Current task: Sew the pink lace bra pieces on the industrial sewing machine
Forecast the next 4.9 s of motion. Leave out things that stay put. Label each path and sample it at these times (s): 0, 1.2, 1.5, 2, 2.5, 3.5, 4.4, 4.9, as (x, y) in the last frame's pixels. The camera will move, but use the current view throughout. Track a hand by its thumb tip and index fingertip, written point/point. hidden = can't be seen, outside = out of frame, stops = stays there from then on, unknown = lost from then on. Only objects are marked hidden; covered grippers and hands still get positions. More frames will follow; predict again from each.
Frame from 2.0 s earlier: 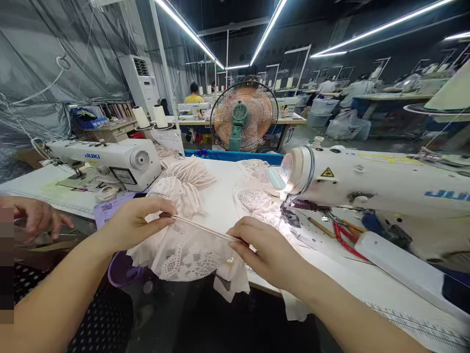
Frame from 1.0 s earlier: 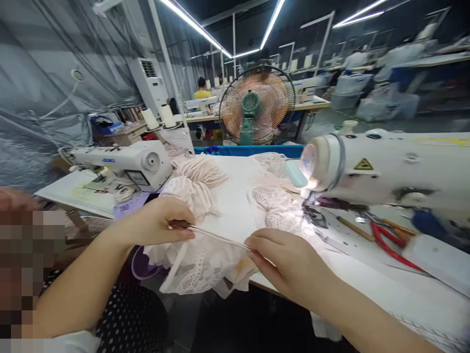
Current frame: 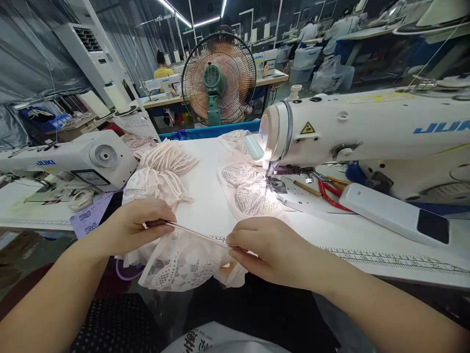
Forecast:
pink lace bra with brown straps: (189, 263) (218, 268) (224, 262) (218, 292) (230, 287) (237, 334) (252, 294) (227, 260)
left hand: (169, 228)/(174, 227) (187, 238)/(186, 239) (192, 243)/(192, 243) (184, 229)/(188, 227) (200, 275)/(215, 259) (205, 279)/(211, 243) (231, 278)/(230, 277) (217, 240)/(219, 239)
right hand: (235, 249)/(235, 257) (260, 252)/(253, 245) (267, 253)/(257, 245) (237, 245)/(241, 249) (240, 266)/(235, 271) (270, 302)/(274, 302) (276, 279)/(277, 279) (230, 236)/(228, 235)

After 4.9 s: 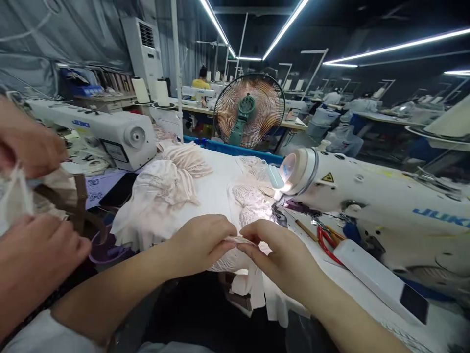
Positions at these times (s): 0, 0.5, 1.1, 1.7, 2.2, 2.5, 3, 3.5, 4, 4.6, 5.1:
pink lace bra with brown straps: (236, 263) (217, 264) (220, 262) (223, 271) (216, 273) (209, 287) (184, 310) (158, 308) (154, 313) (166, 273) (196, 251)
left hand: (233, 242)/(232, 242) (220, 240)/(222, 242) (217, 242)/(213, 243) (205, 249)/(205, 246) (204, 248)/(194, 240) (197, 260)/(203, 256) (184, 264)/(185, 253) (151, 268)/(150, 260) (137, 265)/(147, 265) (143, 243)/(141, 246) (175, 222)/(176, 225)
right hand: (243, 243)/(242, 242) (233, 240)/(227, 243) (234, 246)/(237, 252) (268, 262)/(277, 275) (269, 278)/(274, 290) (264, 297)/(264, 306) (231, 322)/(243, 319) (206, 312)/(214, 308) (199, 314)/(212, 308) (208, 269)/(220, 279) (237, 240)/(244, 252)

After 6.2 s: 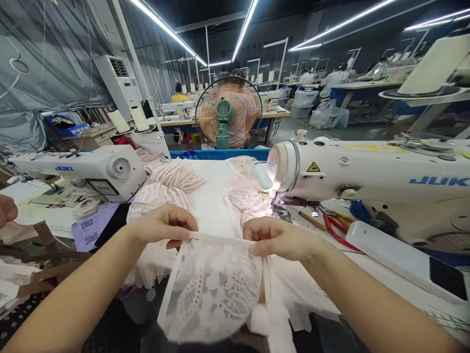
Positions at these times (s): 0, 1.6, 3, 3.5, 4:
pink lace bra with brown straps: (219, 289) (209, 256) (213, 238) (215, 238) (218, 238)
right hand: (251, 255)/(255, 250) (229, 249)/(239, 256) unknown

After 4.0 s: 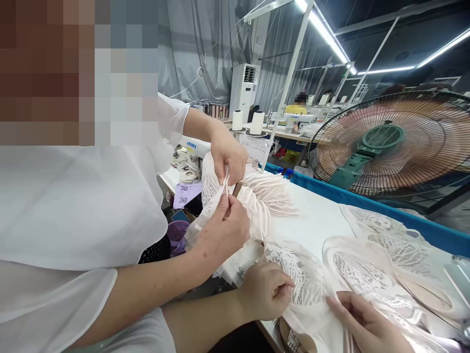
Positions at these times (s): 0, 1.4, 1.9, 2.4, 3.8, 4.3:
left hand: (285, 289)/(294, 289) (287, 288)/(295, 291) (290, 288)/(295, 293) (289, 288)/(296, 292) (246, 254)/(257, 259) (247, 242)/(256, 253)

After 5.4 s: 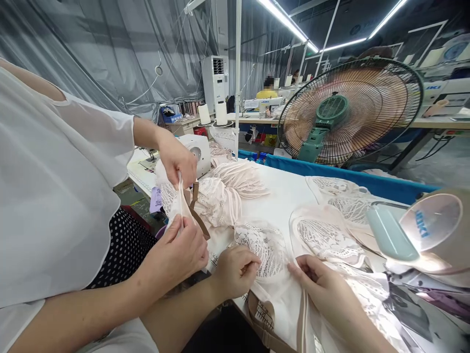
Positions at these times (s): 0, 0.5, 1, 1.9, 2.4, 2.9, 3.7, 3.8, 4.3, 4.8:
pink lace bra with brown straps: (269, 261) (270, 262) (265, 270) (250, 315) (254, 317) outside outside outside (272, 340) (275, 269)
left hand: (257, 263)/(260, 270) (257, 262)/(264, 265) (243, 243)/(248, 241) (260, 264)/(251, 267) (258, 250)/(258, 228) outside (232, 311)/(233, 310) (225, 296)/(222, 287) (239, 252)/(237, 253) (241, 224)/(250, 229)
right hand: (289, 261)/(298, 277) (292, 262)/(301, 276) (289, 269)/(293, 275) outside (289, 320)/(302, 329) outside unknown

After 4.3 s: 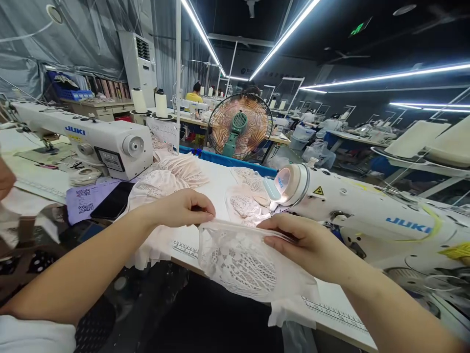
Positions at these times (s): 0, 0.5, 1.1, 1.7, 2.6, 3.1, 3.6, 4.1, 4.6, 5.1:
pink lace bra with brown straps: (244, 263) (237, 222) (211, 249) (224, 259) (276, 299) (293, 333) (244, 323) (245, 303) (245, 315) (246, 305)
left hand: (213, 221)/(210, 224) (213, 199)/(219, 202) (227, 304)/(235, 301) (179, 232)/(192, 229) (227, 252)/(232, 255) (237, 275)/(246, 276) (238, 278)/(235, 263) (230, 263)/(235, 239) (238, 272)/(235, 290) (240, 282)/(240, 288)
right hand: (268, 237)/(259, 235) (265, 208)/(257, 209) (237, 249)/(230, 250) (256, 238)/(248, 232) (326, 288)/(317, 295) unknown

